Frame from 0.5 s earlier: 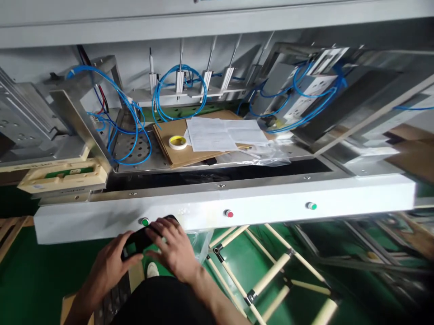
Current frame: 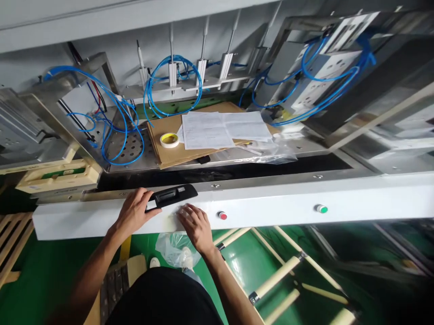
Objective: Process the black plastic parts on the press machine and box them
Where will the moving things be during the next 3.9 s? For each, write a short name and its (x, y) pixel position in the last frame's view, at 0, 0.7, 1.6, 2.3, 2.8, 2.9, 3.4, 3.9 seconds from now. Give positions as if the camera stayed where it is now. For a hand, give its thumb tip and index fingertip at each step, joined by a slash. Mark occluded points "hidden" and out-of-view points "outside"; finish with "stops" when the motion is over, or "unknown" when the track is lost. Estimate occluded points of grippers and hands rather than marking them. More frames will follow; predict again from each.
black plastic part: (170, 196) (181, 196) (176, 195) (176, 196) (176, 197) (176, 197) (179, 204) (175, 193)
left hand: (157, 206)/(154, 194) (172, 204)/(170, 191) (155, 219)/(157, 215) (147, 196)/(150, 194) (144, 192)/(149, 193) (148, 196)/(152, 192) (160, 210)/(169, 203) (164, 207)/(167, 193)
right hand: (182, 219)/(176, 213) (183, 220)/(177, 214) (183, 215)/(178, 211) (203, 192)/(198, 186) (167, 206)/(168, 190) (169, 205)/(169, 189) (172, 209)/(171, 199) (171, 195)/(170, 189)

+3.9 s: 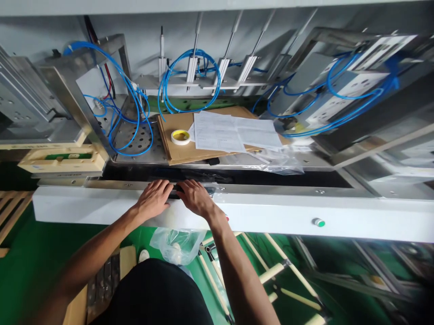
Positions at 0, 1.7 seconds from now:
black plastic part: (180, 190) outside
clear plastic film: (190, 190) outside
right hand: (177, 191)/(176, 186) outside

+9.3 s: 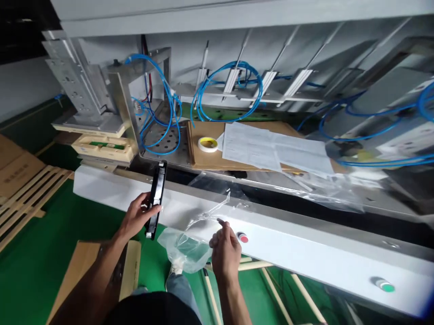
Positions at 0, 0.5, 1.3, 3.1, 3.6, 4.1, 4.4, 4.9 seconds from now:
black plastic part: (157, 200) (176, 198) (144, 190) hidden (111, 140) (106, 144) stops
clear plastic film: (157, 232) (210, 209) (204, 197) hidden (202, 189) stops
left hand: (158, 206)/(156, 198) (180, 200)/(179, 196) (146, 191)/(147, 190) unknown

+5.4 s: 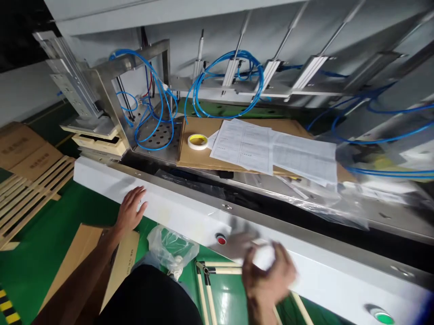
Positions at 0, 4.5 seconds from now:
left hand: (145, 202)/(147, 190) (119, 286)/(120, 293)
right hand: (247, 245)/(272, 237) (123, 253)/(120, 256)

